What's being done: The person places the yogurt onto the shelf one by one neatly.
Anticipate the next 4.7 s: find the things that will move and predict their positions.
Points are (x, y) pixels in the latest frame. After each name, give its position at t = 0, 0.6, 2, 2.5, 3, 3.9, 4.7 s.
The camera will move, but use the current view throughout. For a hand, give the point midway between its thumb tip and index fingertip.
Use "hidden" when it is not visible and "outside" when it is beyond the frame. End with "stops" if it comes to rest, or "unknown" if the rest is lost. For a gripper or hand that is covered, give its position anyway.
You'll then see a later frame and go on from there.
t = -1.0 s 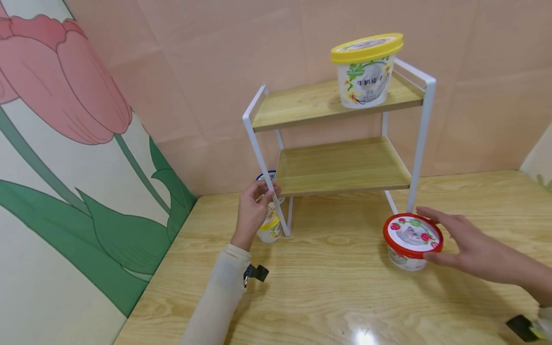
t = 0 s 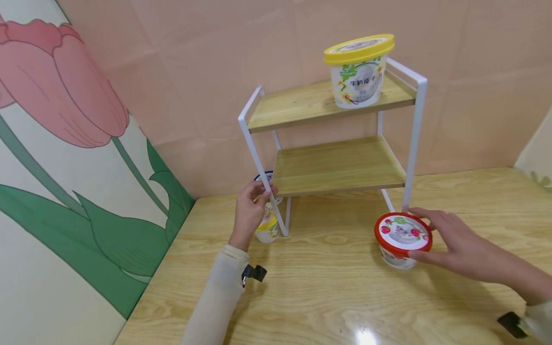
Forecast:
yogurt tub with red lid: (403, 241) (401, 241) (399, 241) (396, 242) (393, 229) (379, 188) (370, 170)
right hand: (419, 235) (418, 234) (417, 237) (414, 236) (413, 222) (402, 176) (392, 158)

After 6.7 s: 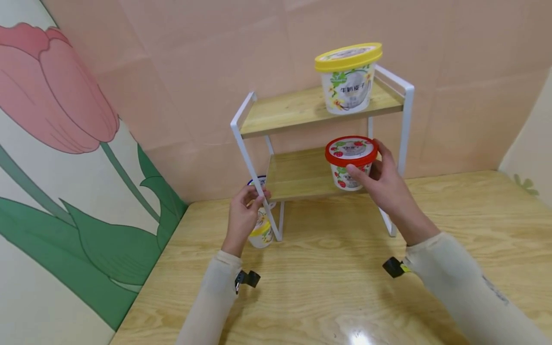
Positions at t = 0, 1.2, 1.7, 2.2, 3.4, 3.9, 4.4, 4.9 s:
small yogurt tub with yellow lid: (260, 230) (260, 230) (260, 230) (260, 230) (255, 233) (256, 241) stops
left hand: (276, 193) (275, 192) (273, 189) (261, 200) (265, 226) (267, 233) (264, 229) (266, 234)
right hand: (374, 151) (410, 175) (410, 178) stops

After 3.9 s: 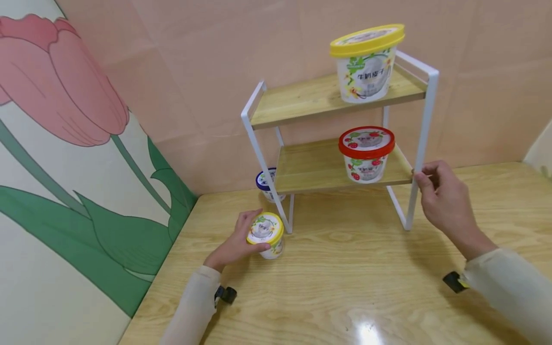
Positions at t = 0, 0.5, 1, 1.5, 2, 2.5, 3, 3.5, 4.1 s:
small yogurt tub with yellow lid: (267, 235) (269, 235) (270, 236) (270, 235) (271, 237) (273, 238) (273, 238) (279, 239) (291, 238)
left hand: (277, 227) (275, 223) (276, 228) (276, 228) (278, 230) (277, 230) (279, 232) (284, 234) (297, 233)

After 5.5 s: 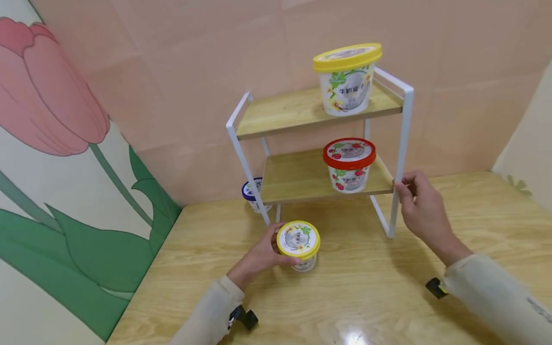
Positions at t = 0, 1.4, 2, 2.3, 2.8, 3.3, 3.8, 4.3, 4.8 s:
small yogurt tub with yellow lid: (299, 245) (287, 202) (297, 177) (294, 172) stops
left hand: (304, 241) (286, 195) (299, 167) (292, 163) (287, 168) (262, 200) (258, 208) (255, 207) (259, 195)

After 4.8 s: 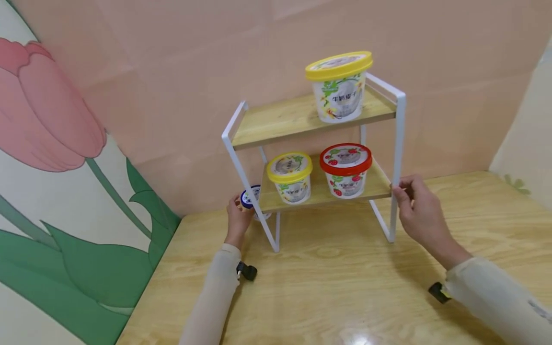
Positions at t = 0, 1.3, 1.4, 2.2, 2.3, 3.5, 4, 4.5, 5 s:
yogurt tub with blue lid: (255, 201) (254, 211) (252, 213) (251, 232) (250, 235) (249, 251) (250, 250) (257, 258) (279, 262)
left hand: (257, 202) (258, 206) (258, 209) (256, 226) (256, 229) (250, 241) (253, 244) (260, 252) (280, 256)

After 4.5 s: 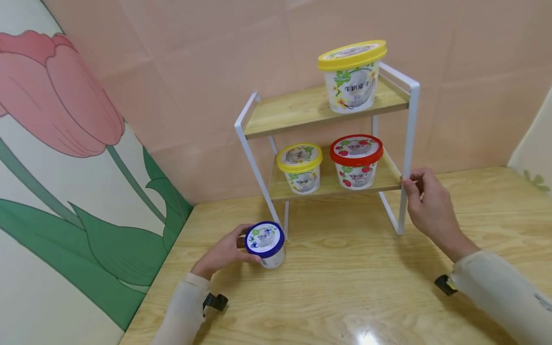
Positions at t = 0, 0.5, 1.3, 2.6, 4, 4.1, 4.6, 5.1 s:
yogurt tub with blue lid: (267, 243) (287, 248) (293, 245) (298, 247) (308, 245) (308, 245) (306, 240) (305, 241)
left hand: (269, 241) (288, 245) (298, 244) (301, 238) (313, 238) (314, 239) (312, 234) (309, 232)

